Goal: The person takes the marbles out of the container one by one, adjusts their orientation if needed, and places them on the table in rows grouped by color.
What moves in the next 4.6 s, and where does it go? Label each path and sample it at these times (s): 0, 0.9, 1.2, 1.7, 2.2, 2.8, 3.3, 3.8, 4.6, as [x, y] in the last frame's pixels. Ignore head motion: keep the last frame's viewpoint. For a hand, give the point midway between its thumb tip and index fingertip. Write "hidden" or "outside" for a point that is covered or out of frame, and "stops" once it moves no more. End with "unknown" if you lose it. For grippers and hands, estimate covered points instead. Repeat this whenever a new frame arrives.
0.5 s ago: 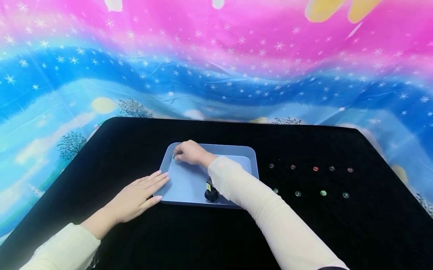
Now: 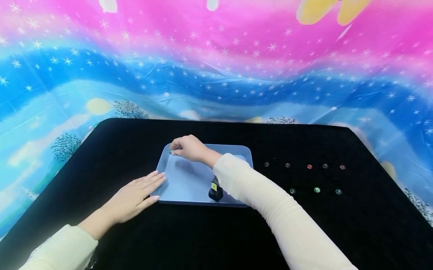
dark glass marble: [173, 152] [193, 153] [199, 156] [216, 162] [231, 166] [253, 168] [270, 172] [297, 178] [335, 181]
right hand: [172, 152] [194, 154] [200, 157] [217, 163] [233, 167] [255, 169] [274, 173] [303, 179] [339, 184]

